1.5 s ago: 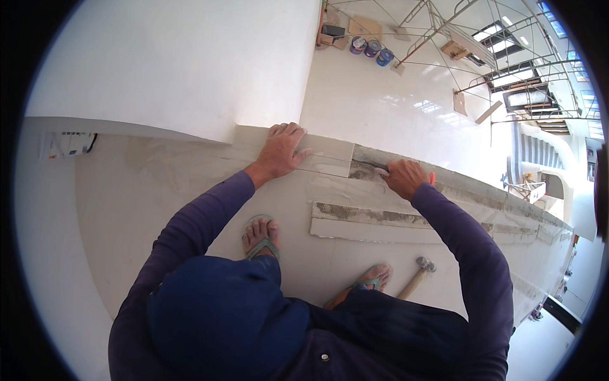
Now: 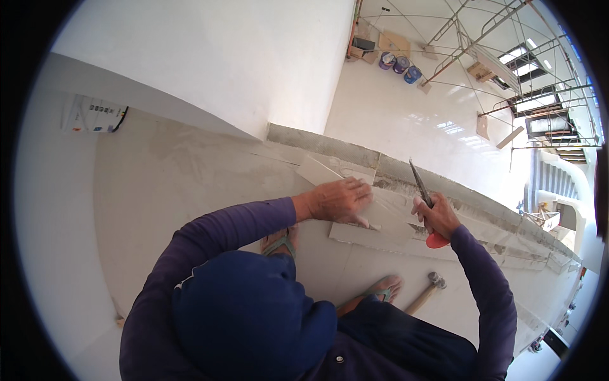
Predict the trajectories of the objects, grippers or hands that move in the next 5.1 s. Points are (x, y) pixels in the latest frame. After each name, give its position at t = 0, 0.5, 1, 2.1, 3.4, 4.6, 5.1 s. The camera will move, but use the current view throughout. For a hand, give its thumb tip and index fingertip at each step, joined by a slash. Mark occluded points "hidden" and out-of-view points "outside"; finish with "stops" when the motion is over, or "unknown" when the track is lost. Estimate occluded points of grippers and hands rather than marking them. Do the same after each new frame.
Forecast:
steel chisel with red hand guard: (426, 198) (413, 247) (424, 253) (429, 232) stops
short cream tile strip: (344, 193) (368, 230) (383, 248) (377, 228) stops
left hand: (364, 227)/(367, 198) (371, 261)/(382, 233) (367, 252)/(382, 226) (306, 181)/(298, 170) (290, 178)/(283, 152) (221, 158)/(208, 145) (239, 164)/(226, 146)
right hand: (412, 202)/(422, 218) (397, 270)/(411, 263) (411, 274)/(421, 266) (423, 243)/(432, 236) (421, 237)/(435, 236) stops

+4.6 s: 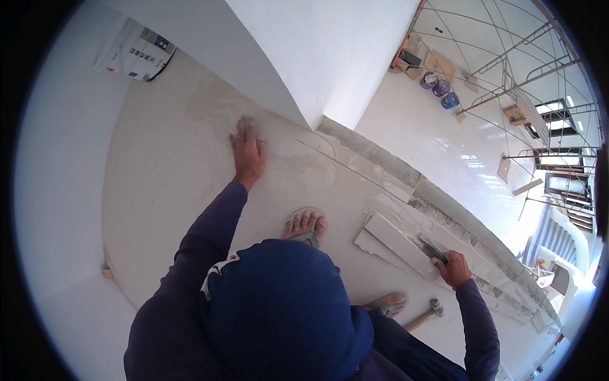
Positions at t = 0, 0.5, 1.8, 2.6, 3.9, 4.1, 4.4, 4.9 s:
steel chisel with red hand guard: (440, 255) (440, 257) (441, 256) (423, 261) (390, 259) stops
left hand: (260, 137)/(250, 120) (278, 147)/(269, 125) (337, 165)/(340, 145) (346, 171)/(345, 168) (377, 259)/(367, 250) stops
right hand: (433, 262)/(444, 264) (433, 263)/(444, 263) (432, 259)/(440, 263) (415, 269)/(426, 270) (397, 275)/(398, 261) stops

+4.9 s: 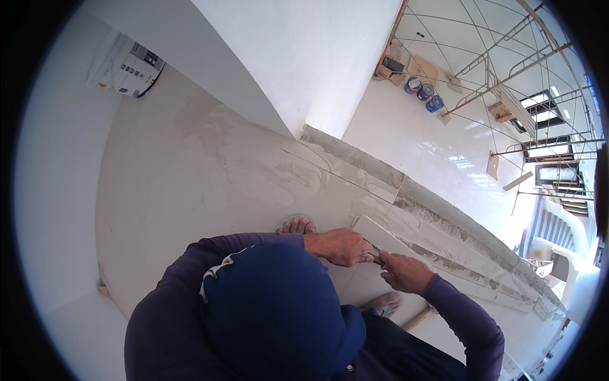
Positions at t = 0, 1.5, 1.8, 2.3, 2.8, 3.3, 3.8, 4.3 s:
left hand: (371, 262)/(357, 254) (370, 262)/(354, 255) (368, 262)/(352, 256) (369, 261)/(352, 254) (368, 260)/(352, 254) (368, 260)/(352, 255) (364, 260)/(349, 255) (358, 262)/(349, 255)

